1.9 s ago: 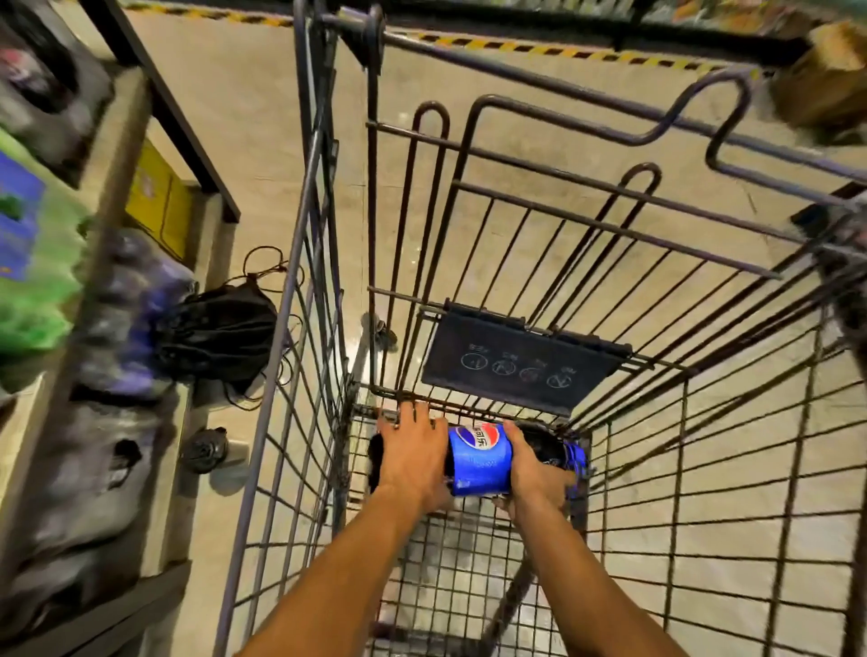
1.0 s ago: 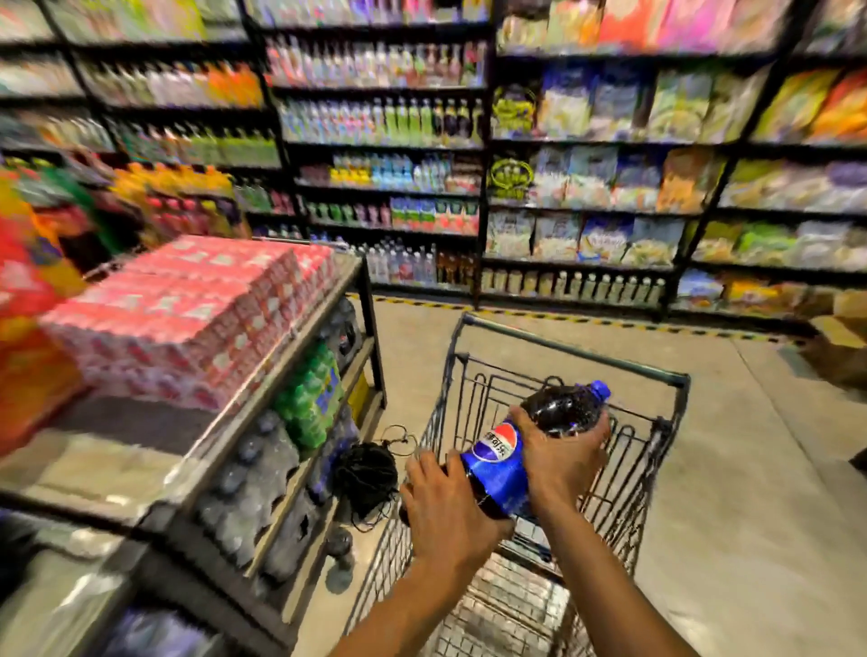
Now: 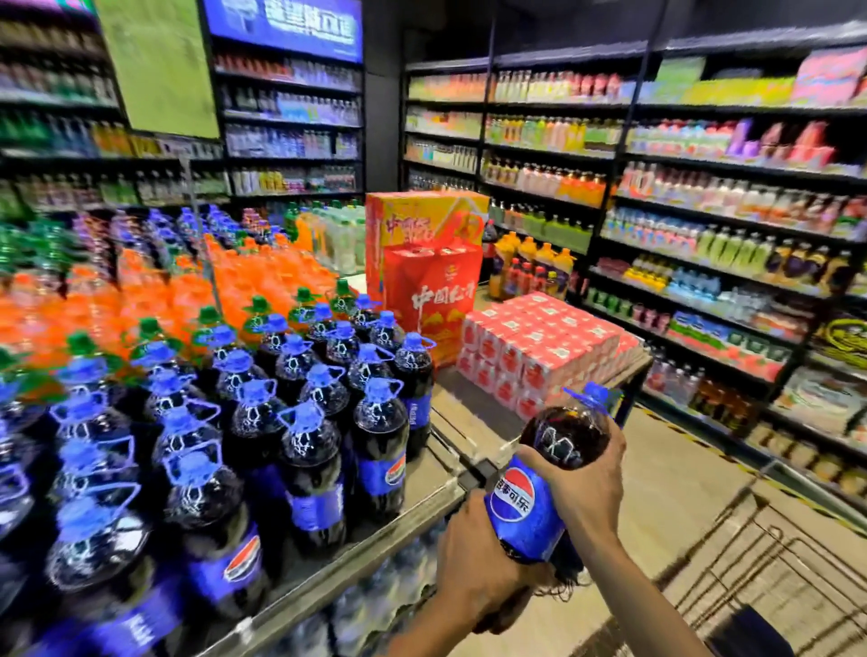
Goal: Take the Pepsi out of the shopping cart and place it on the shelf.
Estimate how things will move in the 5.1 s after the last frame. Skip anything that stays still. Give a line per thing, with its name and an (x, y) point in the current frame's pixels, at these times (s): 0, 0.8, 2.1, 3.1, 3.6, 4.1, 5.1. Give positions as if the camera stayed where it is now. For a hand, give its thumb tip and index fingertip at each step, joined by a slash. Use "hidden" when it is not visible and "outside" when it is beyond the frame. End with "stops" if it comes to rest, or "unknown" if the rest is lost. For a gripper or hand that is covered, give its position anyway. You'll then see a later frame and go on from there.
large Pepsi bottle: (542, 488) (476, 403) (456, 388) (443, 402) (442, 405) (441, 413) (441, 415)
left hand: (562, 577)/(504, 511) (490, 450)/(451, 426) (474, 429)/(427, 415) unknown
right hand: (513, 447)/(598, 414) (457, 393)/(506, 359) (436, 379)/(477, 347) (424, 416)/(466, 367) (423, 422)/(460, 369) (426, 420)/(464, 371) (437, 420)/(470, 375)

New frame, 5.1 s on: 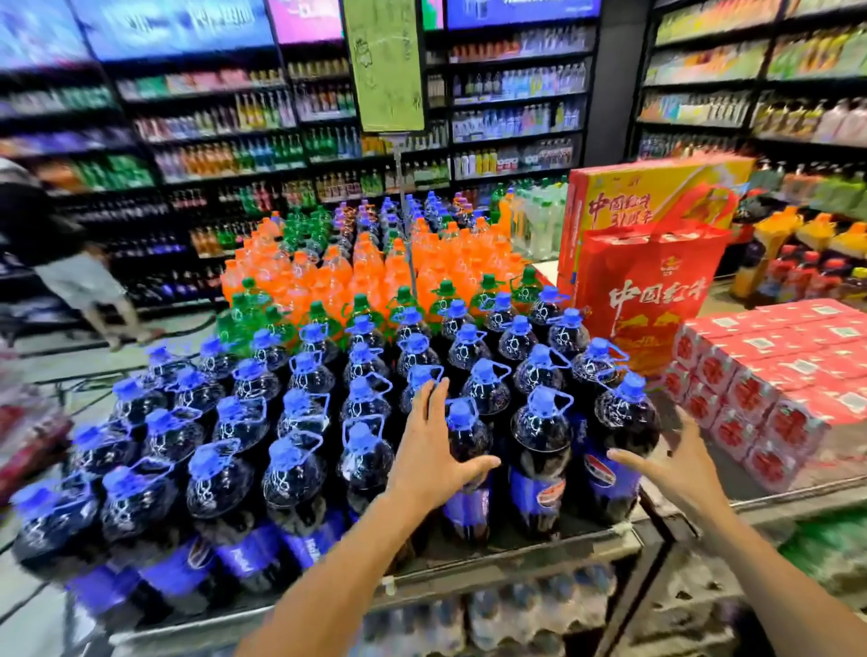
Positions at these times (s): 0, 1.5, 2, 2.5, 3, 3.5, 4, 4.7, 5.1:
large Pepsi bottle: (618, 450) (597, 447) (585, 450) (580, 453) (568, 457) (572, 458) (574, 455) (573, 454) (566, 455)
large Pepsi bottle: (539, 461) (539, 461) (539, 461) (523, 476) (512, 481) (511, 480) (505, 473) stops
large Pepsi bottle: (465, 474) (452, 474) (460, 448) stops
left hand: (500, 456)/(442, 377) (471, 469)/(433, 405) (545, 462)/(522, 378) (543, 470)/(534, 407) (527, 471)/(520, 409) (533, 472)/(527, 402) (515, 467)/(511, 374) (495, 467)/(510, 376) (488, 463)/(506, 371)
right hand: (609, 456)/(670, 408) (572, 476)/(599, 417) (559, 479)/(582, 417) (565, 493)/(572, 433) (550, 493)/(561, 437) (551, 493)/(565, 436) (559, 484)/(568, 422) (560, 512)/(565, 440) (550, 505)/(557, 453)

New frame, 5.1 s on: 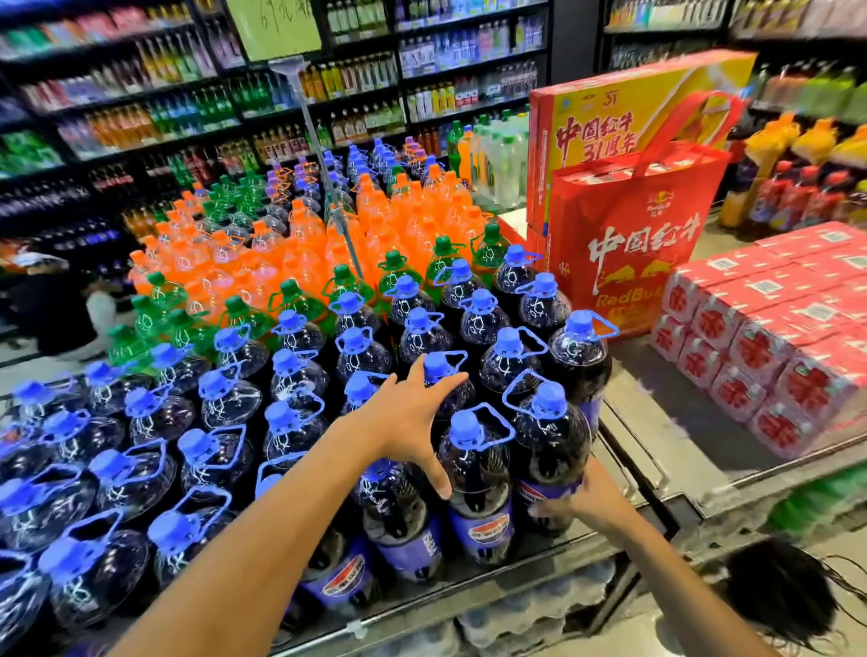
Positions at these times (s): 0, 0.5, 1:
large Pepsi bottle: (396, 512) (396, 512) (377, 562)
left hand: (451, 497)/(467, 368) (440, 499)/(432, 387) (406, 530)/(404, 425)
right hand: (534, 521)/(539, 451) (527, 510)/(552, 424) (514, 506)/(549, 428)

